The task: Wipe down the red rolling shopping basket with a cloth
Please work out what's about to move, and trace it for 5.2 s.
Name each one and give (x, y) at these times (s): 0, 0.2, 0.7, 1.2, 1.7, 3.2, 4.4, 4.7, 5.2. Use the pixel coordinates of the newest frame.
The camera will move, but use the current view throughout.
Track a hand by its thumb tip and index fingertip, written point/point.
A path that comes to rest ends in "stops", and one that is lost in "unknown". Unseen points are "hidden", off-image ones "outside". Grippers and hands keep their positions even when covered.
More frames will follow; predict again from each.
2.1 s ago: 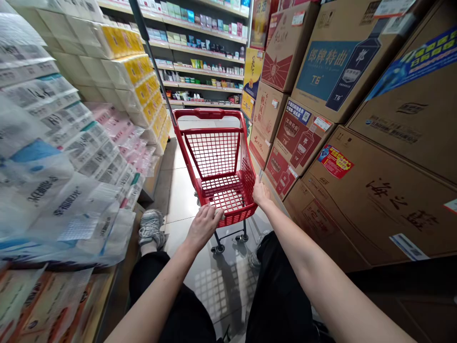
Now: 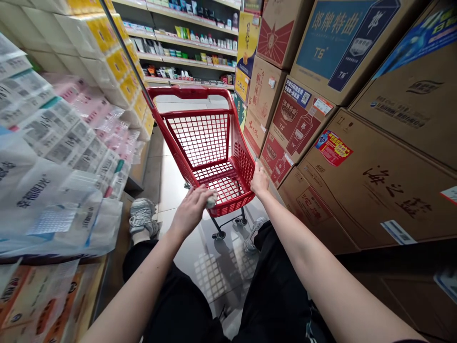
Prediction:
light gray cloth: (209, 199) (185, 181) (199, 186) (204, 198) (206, 194) (203, 191) (221, 177) (212, 201) (219, 201)
left hand: (204, 203)/(213, 194) (173, 185)/(175, 179) (210, 197)/(201, 199) (207, 188)/(196, 192) (209, 192)/(201, 194) (203, 175)/(197, 178) (212, 186)/(212, 181) (216, 188)/(216, 189) (221, 187)/(221, 189)
right hand: (256, 180)/(257, 163) (255, 180)/(257, 164) (257, 178)/(258, 164) (258, 179)/(258, 165) (230, 185)/(230, 188) (231, 192)/(236, 200) (242, 185)/(248, 193) (243, 185)/(248, 193) (235, 184)/(236, 192)

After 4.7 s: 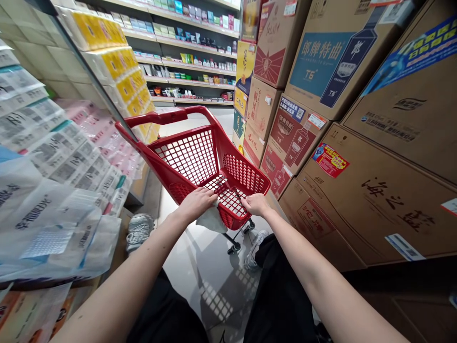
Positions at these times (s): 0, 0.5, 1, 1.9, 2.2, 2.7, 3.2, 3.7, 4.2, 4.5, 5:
red rolling shopping basket: (201, 171) (200, 172) (195, 171) (194, 173) (194, 173) (194, 173) (198, 179) (195, 175) (194, 176) (190, 178) (194, 176)
light gray cloth: (211, 217) (219, 217) (198, 205) (183, 206) (179, 206) (181, 207) (177, 158) (207, 191) (186, 191) (235, 198) (189, 192)
left hand: (215, 204)/(215, 205) (220, 202)/(221, 204) (195, 192)/(198, 192) unknown
right hand: (243, 200)/(248, 207) (234, 199)/(237, 207) (243, 199)/(248, 210) (245, 191)/(249, 200) (246, 190)/(249, 201) (249, 191)/(251, 200) stops

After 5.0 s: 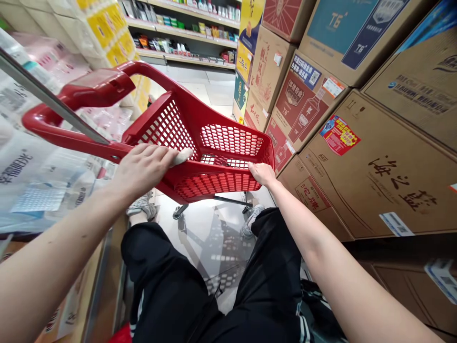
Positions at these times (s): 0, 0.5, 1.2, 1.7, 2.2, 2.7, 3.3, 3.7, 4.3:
light gray cloth: (181, 156) (208, 161) (221, 164) (162, 155) (188, 162) (181, 160) (173, 157) (218, 166) (194, 159)
left hand: (171, 165)/(182, 157) (201, 169)/(204, 160) (211, 170)/(218, 164) (157, 161)/(162, 151) (176, 167)/(190, 157) unknown

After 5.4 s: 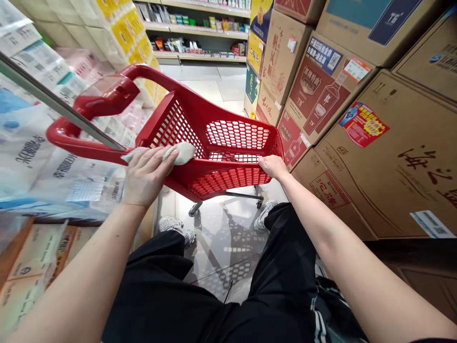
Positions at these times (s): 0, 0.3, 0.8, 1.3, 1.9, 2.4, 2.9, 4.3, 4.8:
red rolling shopping basket: (195, 139) (196, 140) (198, 135) (196, 136) (198, 137) (201, 136) (205, 133) stops
light gray cloth: (176, 153) (169, 152) (220, 157) (174, 189) (217, 173) (192, 176) (208, 169) (174, 143) (223, 155)
left hand: (171, 167)/(179, 153) (168, 163)/(170, 151) (217, 166)/(224, 158) (170, 190)/(166, 187) (208, 168)/(206, 169) (187, 174)/(187, 176) (203, 164)/(202, 165) (165, 154)/(176, 139) (218, 160)/(222, 156)
right hand: (260, 157)/(262, 166) (260, 158)/(262, 167) (235, 163)/(244, 170) (235, 163)/(242, 169) (237, 158)/(242, 169) (239, 161)/(244, 171) (241, 158)/(247, 169) stops

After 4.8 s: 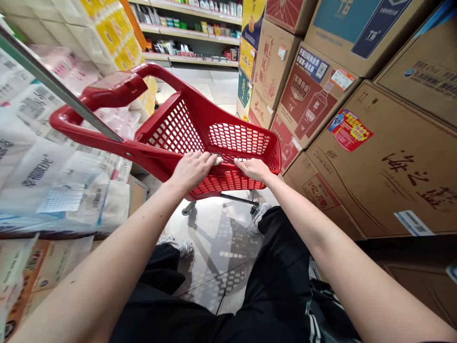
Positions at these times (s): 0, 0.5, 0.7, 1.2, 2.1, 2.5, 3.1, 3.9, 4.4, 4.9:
red rolling shopping basket: (196, 138) (192, 140) (190, 140) (185, 143) (191, 145) (194, 146) (195, 145) stops
light gray cloth: (216, 160) (167, 158) (172, 157) (182, 162) (209, 162) (190, 168) (189, 157) (209, 167) (153, 169) (131, 156)
left hand: (211, 166)/(214, 161) (164, 161)/(164, 157) (168, 162)/(165, 162) (183, 166)/(177, 169) (211, 165)/(202, 167) (181, 182)/(193, 165) (192, 159)/(183, 161) (200, 178)/(209, 166) (150, 191)/(159, 177) (126, 160)/(110, 155)
right hand: (236, 161)/(242, 172) (232, 163)/(239, 174) (233, 160)/(241, 169) (230, 156)/(235, 164) (231, 158)/(236, 166) (233, 157)/(239, 166) (234, 155)/(239, 164) (238, 159)/(243, 167) (234, 157)/(238, 166) (234, 157)/(238, 166)

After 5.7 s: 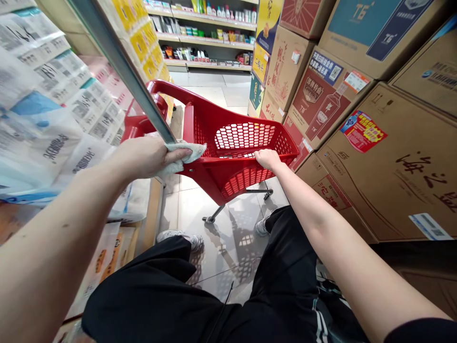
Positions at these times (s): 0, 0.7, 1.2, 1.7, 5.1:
red rolling shopping basket: (219, 143) (217, 145) (215, 147) (213, 146) (207, 148)
light gray cloth: (169, 153) (173, 158) (184, 193) (183, 182) (188, 179)
right hand: (257, 153)/(258, 159) (254, 154)/(256, 162) (252, 155)/(255, 165) (246, 157)/(250, 166) (187, 174)/(191, 147)

